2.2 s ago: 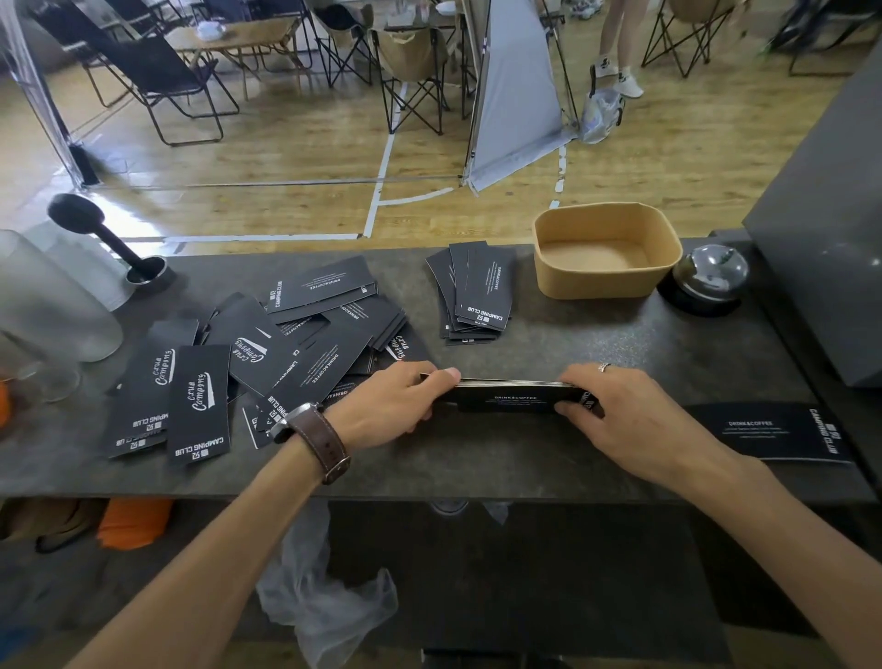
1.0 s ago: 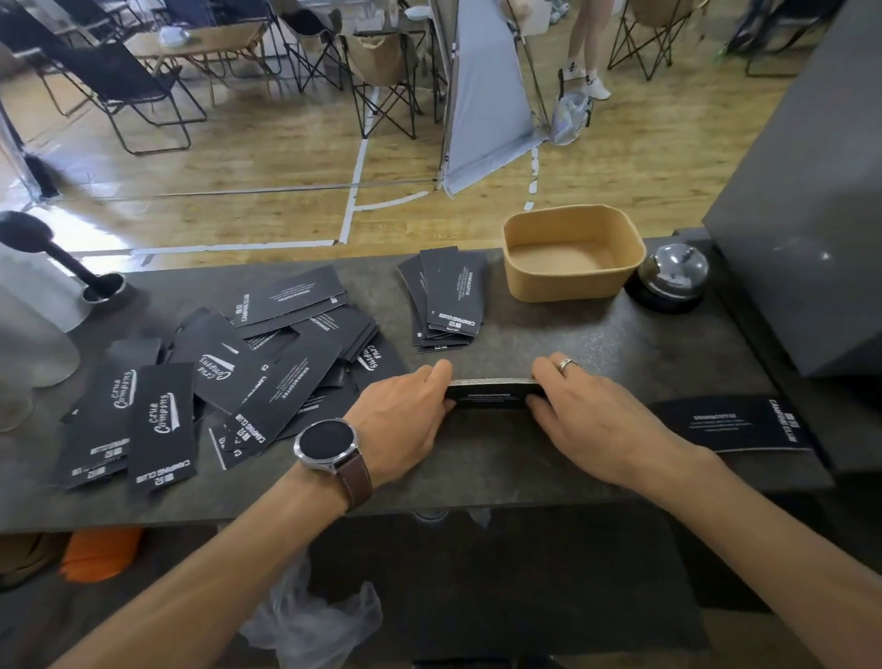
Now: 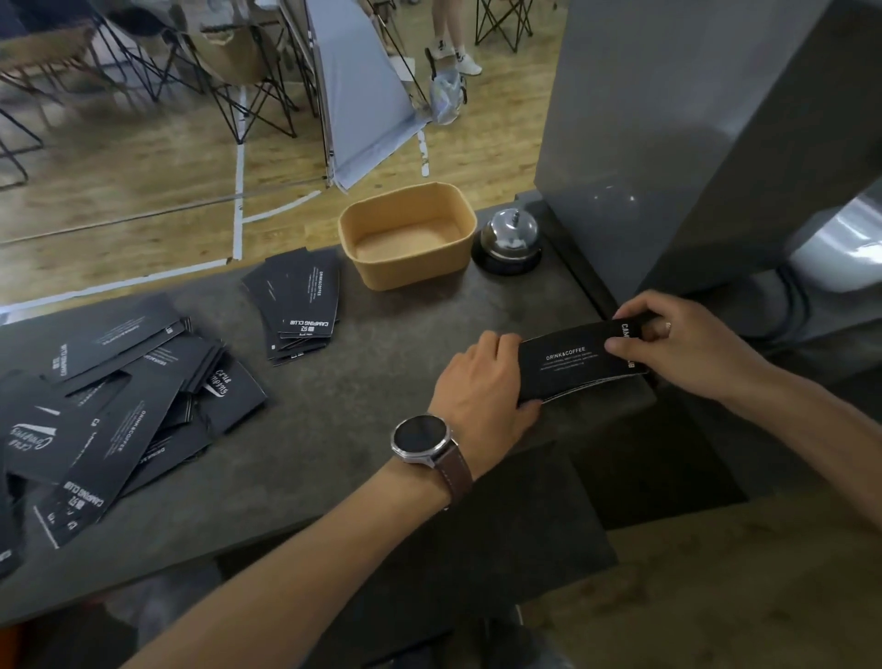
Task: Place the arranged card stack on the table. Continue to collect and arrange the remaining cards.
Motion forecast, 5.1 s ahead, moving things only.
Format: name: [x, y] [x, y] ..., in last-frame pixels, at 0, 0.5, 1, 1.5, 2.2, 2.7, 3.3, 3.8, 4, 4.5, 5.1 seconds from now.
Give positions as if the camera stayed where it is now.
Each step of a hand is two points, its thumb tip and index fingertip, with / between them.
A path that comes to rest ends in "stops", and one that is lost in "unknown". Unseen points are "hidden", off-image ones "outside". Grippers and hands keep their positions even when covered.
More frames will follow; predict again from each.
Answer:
stack of black cards: [568, 359] [573, 369] [573, 369] [570, 362] [556, 362] [542, 358] stops
stack of black cards: hidden hidden hidden hidden hidden [317, 292] [309, 303] [322, 344] [343, 365] [355, 367] [360, 382]
left hand: [541, 396]/[521, 346] [552, 399]/[512, 363] [547, 402]/[516, 363] [544, 396]/[525, 350] [548, 386]/[508, 349] [318, 331]/[309, 322] [305, 364]/[313, 354] [264, 358]/[250, 318] [279, 393]/[278, 363] [263, 381]/[272, 365] [314, 310]/[296, 266]
right hand: [601, 342]/[611, 324] [610, 392]/[588, 329] [609, 389]/[583, 336] [596, 387]/[568, 326] [576, 382]/[565, 313] [407, 352]/[405, 333] [339, 321]/[345, 341] [358, 335]/[356, 336] [375, 351]/[372, 353] [394, 359]/[389, 366] [398, 363]/[397, 372]

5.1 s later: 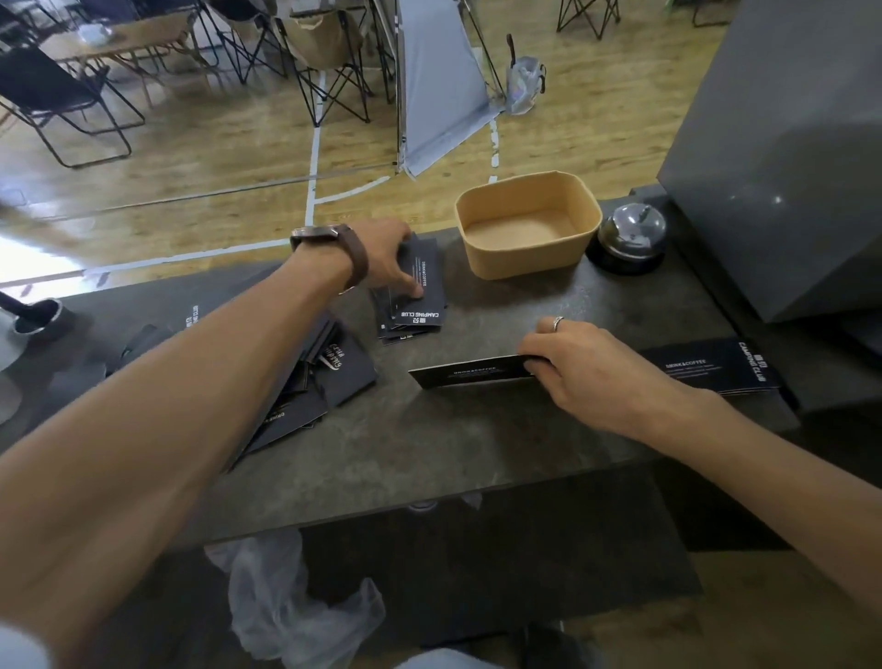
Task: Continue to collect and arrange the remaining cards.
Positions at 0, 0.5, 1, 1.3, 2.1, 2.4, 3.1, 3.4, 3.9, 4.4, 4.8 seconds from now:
stack of black cards: [480, 371] [475, 365] [477, 371] [473, 371] [468, 383] [457, 387] [456, 384] [456, 382] [458, 363] [461, 372] [460, 373]
black card: [423, 280] [421, 285] [417, 314] [397, 370] hidden hidden hidden hidden hidden hidden hidden
left hand: [424, 294]/[406, 250] [429, 301]/[395, 261] [369, 297]/[376, 282] [378, 391]/[383, 383] [439, 392]/[430, 383] [412, 321]/[393, 339] [413, 296]/[415, 221] [401, 260]/[391, 240] [386, 361]/[389, 367] [422, 379]/[419, 368] [435, 382]/[424, 373]
right hand: [523, 357]/[517, 365] [523, 348]/[517, 358] [524, 355]/[521, 363] [522, 357]/[517, 360] [498, 379]/[501, 382] [497, 380]/[499, 379] [498, 378]/[502, 380] [498, 375]/[505, 378] [502, 362]/[503, 347] [485, 372]/[500, 367] [480, 373]/[490, 366]

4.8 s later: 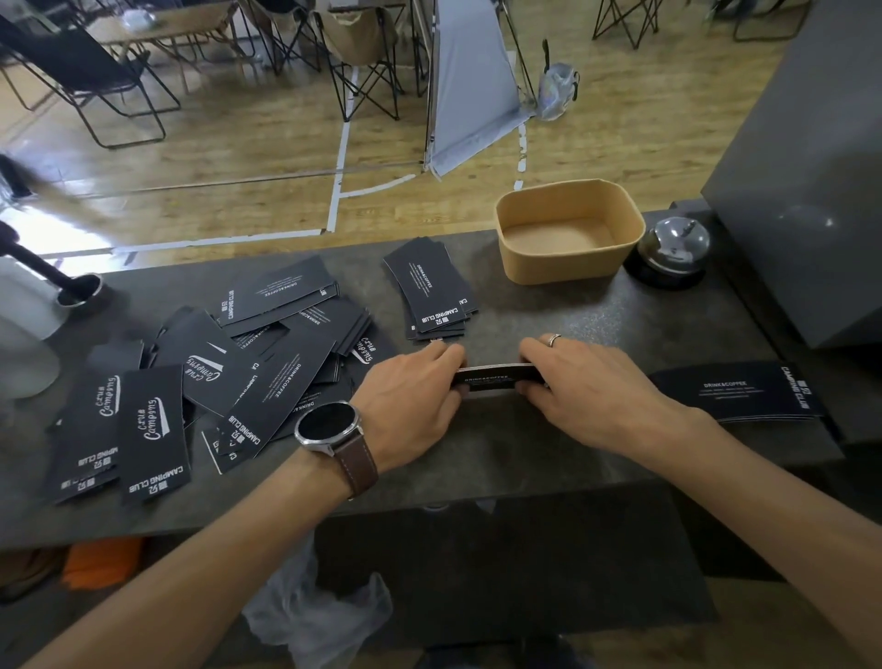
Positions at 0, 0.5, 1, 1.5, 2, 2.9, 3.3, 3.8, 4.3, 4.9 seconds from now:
black card: [429, 281] [429, 281] [435, 283] [431, 279] [421, 335] hidden hidden hidden hidden hidden
black card: hidden hidden hidden hidden hidden [436, 280] [436, 280] [436, 280] [440, 283] [461, 331]
left hand: [468, 383]/[457, 374] [401, 261]/[393, 261] [430, 279]/[400, 269] [413, 263]/[383, 264] [366, 333]/[379, 304] [457, 388]/[449, 381] [475, 388]/[458, 383] [419, 268]/[409, 252] [436, 286]/[403, 255] [395, 331]/[404, 333]
right hand: [513, 378]/[525, 372] [513, 384]/[521, 373] [513, 385]/[521, 373] [514, 386]/[520, 373] [515, 383]/[532, 369] [513, 388]/[530, 381] [510, 387]/[532, 380] [511, 389]/[536, 380] [511, 389]/[537, 381] [521, 380]/[537, 358]

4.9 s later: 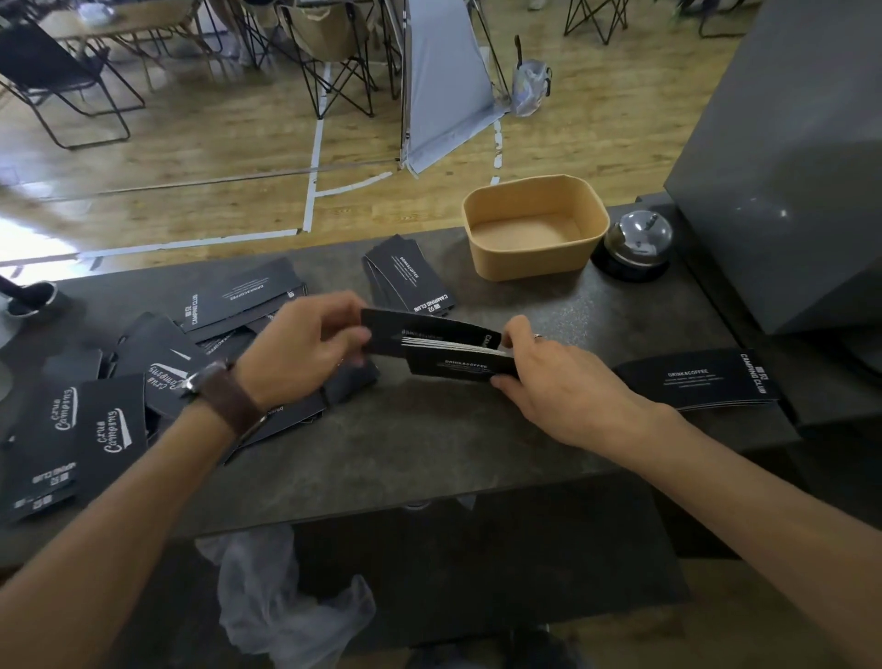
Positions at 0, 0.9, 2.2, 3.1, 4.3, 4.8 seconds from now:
stack of black cards: [463, 361] [450, 383] [444, 386] [455, 380] [494, 378] [539, 395]
left hand: [362, 332]/[372, 334] [433, 392]/[418, 384] [412, 273]/[390, 225] [382, 393]/[409, 380] [462, 397]/[442, 397] [511, 426]/[500, 375]
right hand: [490, 377]/[505, 354] [467, 388]/[485, 376] [471, 391]/[491, 378] [485, 385]/[504, 368] [550, 408]/[536, 336] [600, 427]/[594, 384]

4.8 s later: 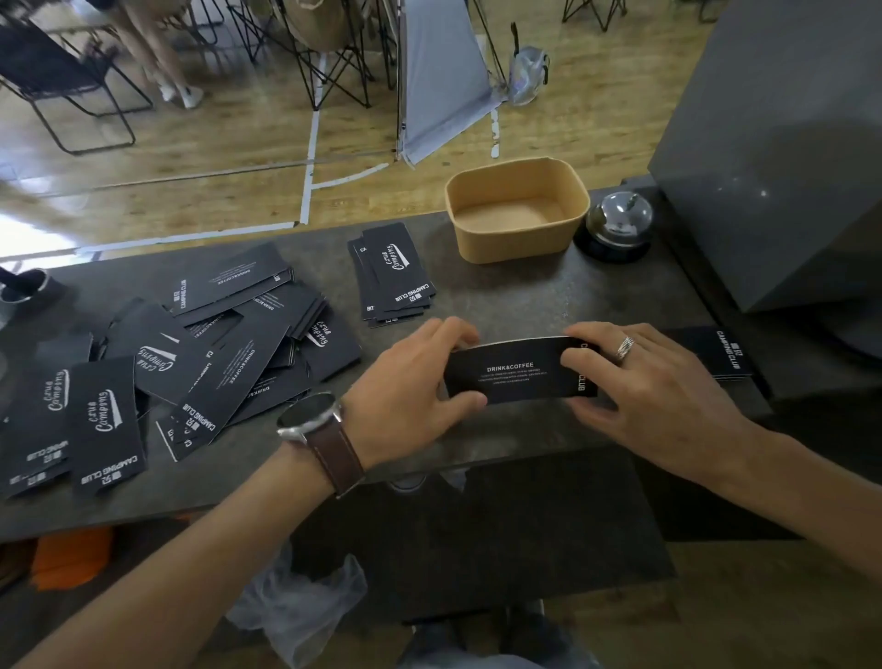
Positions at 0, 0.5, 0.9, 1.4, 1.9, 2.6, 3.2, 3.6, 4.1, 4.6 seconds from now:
stack of black cards: [515, 370] [563, 363] [705, 348] [703, 354] [699, 355] [696, 357] [682, 339] [680, 335] [672, 335] [657, 332]
left hand: [487, 399]/[477, 350] [511, 395]/[496, 360] [659, 375]/[649, 329] [642, 382]/[640, 334] [642, 381]/[631, 336] [641, 389]/[625, 342] [631, 366]/[614, 326] [631, 365]/[616, 321] [621, 333]/[589, 314] [429, 302]/[408, 301]
right hand: [576, 400]/[569, 359] [619, 409]/[609, 355] [742, 384]/[729, 341] [726, 379]/[710, 337] [720, 384]/[706, 341] [719, 399]/[713, 349] [703, 369]/[690, 324] [703, 363]/[692, 323] [671, 351]/[656, 315] [476, 297]/[468, 309]

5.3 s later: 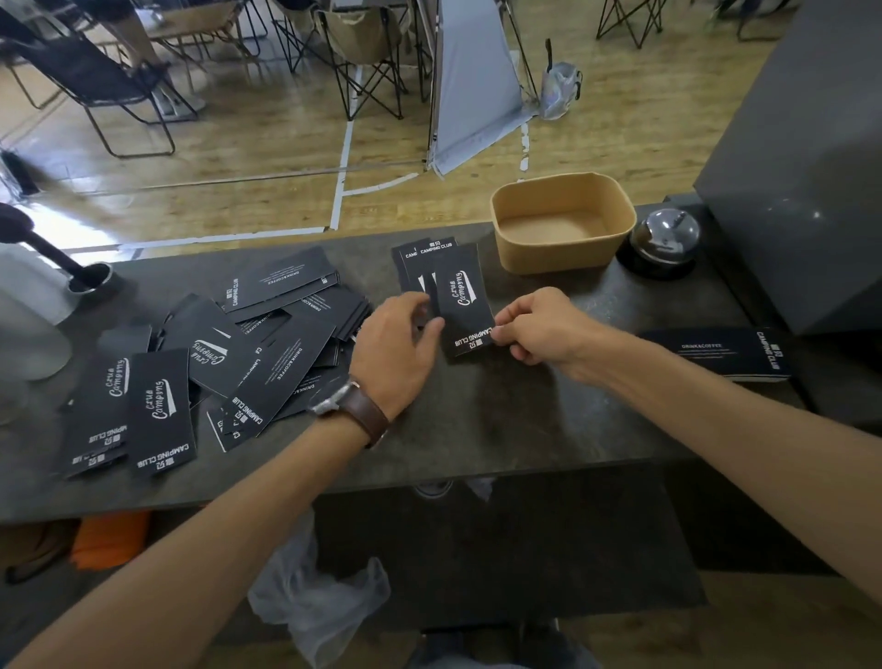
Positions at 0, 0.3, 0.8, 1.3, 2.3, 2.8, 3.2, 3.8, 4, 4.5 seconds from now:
stack of black logo cards: [462, 297] [474, 288] [489, 363] [511, 352] [510, 344] [497, 352] [497, 355] [498, 353] [498, 352] [505, 346]
black logo card: hidden hidden [444, 284] [444, 283] [453, 313] hidden hidden hidden hidden hidden
black logo card: hidden hidden hidden hidden [432, 278] [432, 278] [432, 278] [433, 284] [437, 282] [445, 315]
left hand: [437, 319]/[427, 300] [442, 316]/[450, 309] [448, 349]/[462, 341] [432, 283]/[425, 259] [396, 318]/[401, 325] [449, 374]/[446, 359] [430, 309]/[424, 328] [439, 285]/[412, 254] [435, 278]/[409, 250] [398, 331]/[403, 328]
right hand: [498, 336]/[499, 329] [493, 343]/[505, 328] [524, 351]/[515, 348] [550, 340]/[540, 343] [547, 333]/[545, 333] [527, 341]/[536, 342] [528, 345]/[532, 351] [529, 342]/[532, 348] [530, 342]/[532, 347] [531, 342]/[536, 309]

